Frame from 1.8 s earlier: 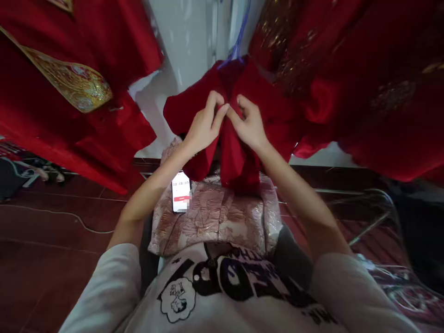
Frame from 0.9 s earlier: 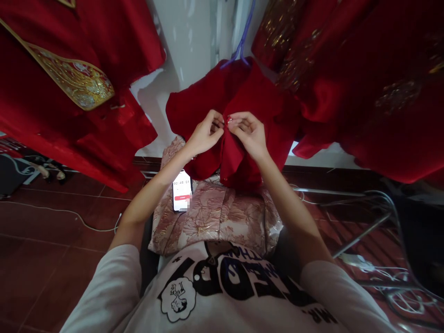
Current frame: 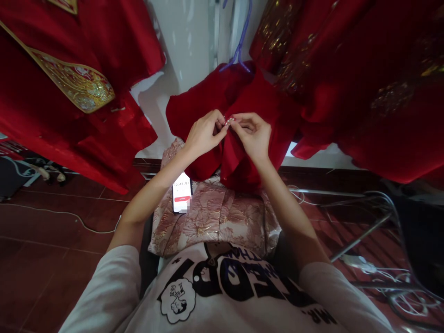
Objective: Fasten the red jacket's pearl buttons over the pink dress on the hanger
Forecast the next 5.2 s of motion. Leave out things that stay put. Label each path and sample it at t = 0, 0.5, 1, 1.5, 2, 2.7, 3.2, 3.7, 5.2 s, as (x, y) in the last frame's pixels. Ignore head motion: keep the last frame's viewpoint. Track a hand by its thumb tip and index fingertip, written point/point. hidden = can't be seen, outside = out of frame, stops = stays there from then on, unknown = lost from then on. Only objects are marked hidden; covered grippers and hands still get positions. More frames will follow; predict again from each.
left hand: (227, 128)/(225, 125) (222, 133)/(225, 131) (225, 135)/(233, 129) (195, 146)/(199, 141) (198, 148)/(204, 142) (202, 147)/(202, 141) (199, 146)/(199, 144) (189, 164)/(190, 161) (198, 163)/(199, 163)
right hand: (229, 122)/(231, 118) (226, 129)/(228, 119) (223, 137)/(233, 116) (265, 138)/(274, 127) (226, 155)/(223, 151) (206, 165)/(199, 146) (204, 166)/(199, 147) (222, 166)/(216, 165) (204, 175)/(199, 164)

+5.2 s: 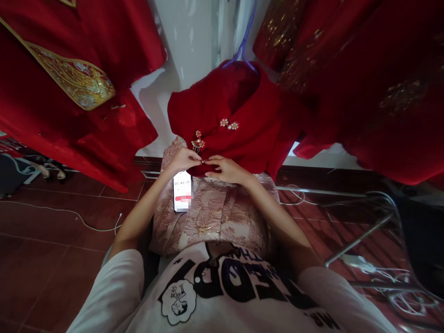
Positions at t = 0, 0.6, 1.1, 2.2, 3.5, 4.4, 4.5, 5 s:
left hand: (199, 162)/(200, 162) (202, 166)/(201, 163) (205, 163)/(204, 161) (200, 144)/(199, 144) (206, 145)/(205, 148) (207, 145)/(205, 149) (208, 145)/(205, 149) (229, 116)/(235, 109)
right hand: (205, 174)/(200, 163) (223, 163)/(215, 157) (230, 157)/(223, 151) (233, 129)/(226, 118) (231, 123)/(224, 123) (232, 122)/(224, 123) (232, 123)/(224, 122) (224, 87)/(227, 75)

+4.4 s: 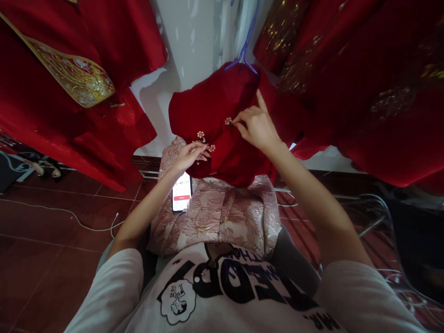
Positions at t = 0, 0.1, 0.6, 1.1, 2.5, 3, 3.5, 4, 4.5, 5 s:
red jacket with pearl buttons: (232, 126) (232, 125) (233, 127) (238, 112) (239, 134) stops
pink brocade dress: (217, 211) (217, 211) (217, 211) (217, 211) (225, 198) (224, 197) (230, 198) (225, 197) (223, 197) (220, 197)
left hand: (207, 145)/(206, 149) (208, 145)/(205, 149) (230, 117)/(236, 111) (200, 111)/(211, 102) (195, 110)/(193, 92) (182, 123)/(178, 128) (192, 121)/(194, 120) (211, 131)/(218, 130) (212, 134)/(217, 135) (210, 135)/(217, 133)
right hand: (233, 124)/(225, 123) (233, 124)/(225, 123) (226, 88)/(228, 77) (250, 129)/(274, 106) (292, 113)/(286, 108) (300, 132)/(288, 134) (300, 122)/(295, 125) (326, 127)/(321, 120) (327, 115)/(320, 112) (323, 120)/(329, 119)

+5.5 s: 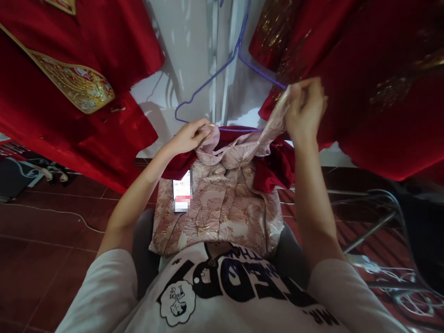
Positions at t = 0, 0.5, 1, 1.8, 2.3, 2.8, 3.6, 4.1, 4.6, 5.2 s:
red jacket with pearl buttons: (231, 135) (231, 135) (231, 135) (228, 137) (228, 138) (227, 138) (222, 118) (227, 115) (234, 112) (239, 114)
pink brocade dress: (219, 196) (220, 196) (218, 197) (218, 197) (219, 198) (219, 198) (219, 198) (219, 199) (217, 212) (217, 212)
purple hanger: (239, 67) (240, 66) (241, 66) (241, 68) (241, 66) (241, 67) (232, 64) (235, 63) (236, 58) (236, 58)
left hand: (209, 129)/(210, 131) (164, 117)/(164, 122) (188, 95)/(187, 98) (187, 143)/(183, 132) (186, 142)/(180, 140) (177, 119)/(172, 121) (204, 72)/(204, 80) (216, 92)/(201, 94) (210, 97)/(195, 102) (213, 99)/(204, 102)

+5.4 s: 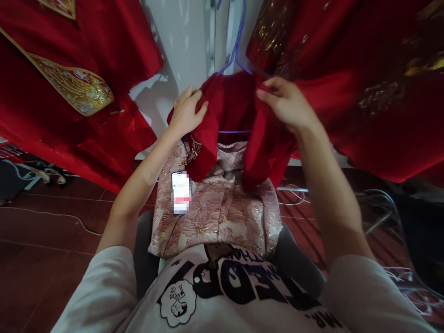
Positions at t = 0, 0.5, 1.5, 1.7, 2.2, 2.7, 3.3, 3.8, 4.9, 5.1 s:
red jacket with pearl buttons: (234, 118) (231, 122) (230, 126) stops
left hand: (214, 103)/(203, 106) (224, 120)/(217, 122) (220, 128)/(217, 123) (218, 133)/(215, 128) (215, 134)/(216, 133) (218, 134)/(218, 133) (216, 136)/(219, 134) (221, 137)/(230, 135) (198, 153)/(204, 145) (200, 152)/(205, 145)
right hand: (254, 95)/(256, 95) (230, 108)/(238, 115) (219, 127)/(227, 113) (220, 134)/(227, 121) (222, 130)/(225, 123) (223, 132)/(226, 122) (224, 135)/(224, 122) (223, 151)/(222, 121) (225, 144)/(229, 129) (215, 146)/(217, 135)

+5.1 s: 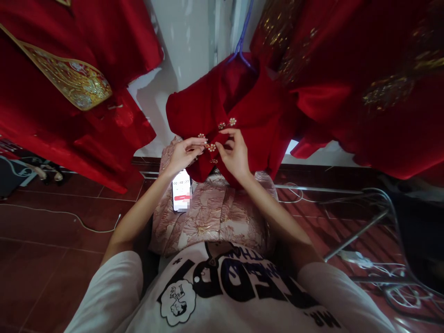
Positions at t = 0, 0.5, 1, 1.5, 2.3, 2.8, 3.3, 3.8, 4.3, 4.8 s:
left hand: (202, 149)/(206, 142) (207, 145)/(204, 141) (203, 144)/(203, 141) (198, 142)/(203, 139) (192, 160)/(197, 156) (195, 163)/(197, 158) (199, 167)/(201, 159) (199, 166)/(197, 162) (189, 153)/(189, 154) (190, 161)/(198, 158)
right hand: (217, 143)/(219, 132) (208, 144)/(215, 134) (209, 144)/(211, 135) (210, 142)/(207, 134) (216, 156)/(217, 154) (217, 166)/(217, 163) (223, 167)/(226, 163) (224, 169)/(230, 164) stops

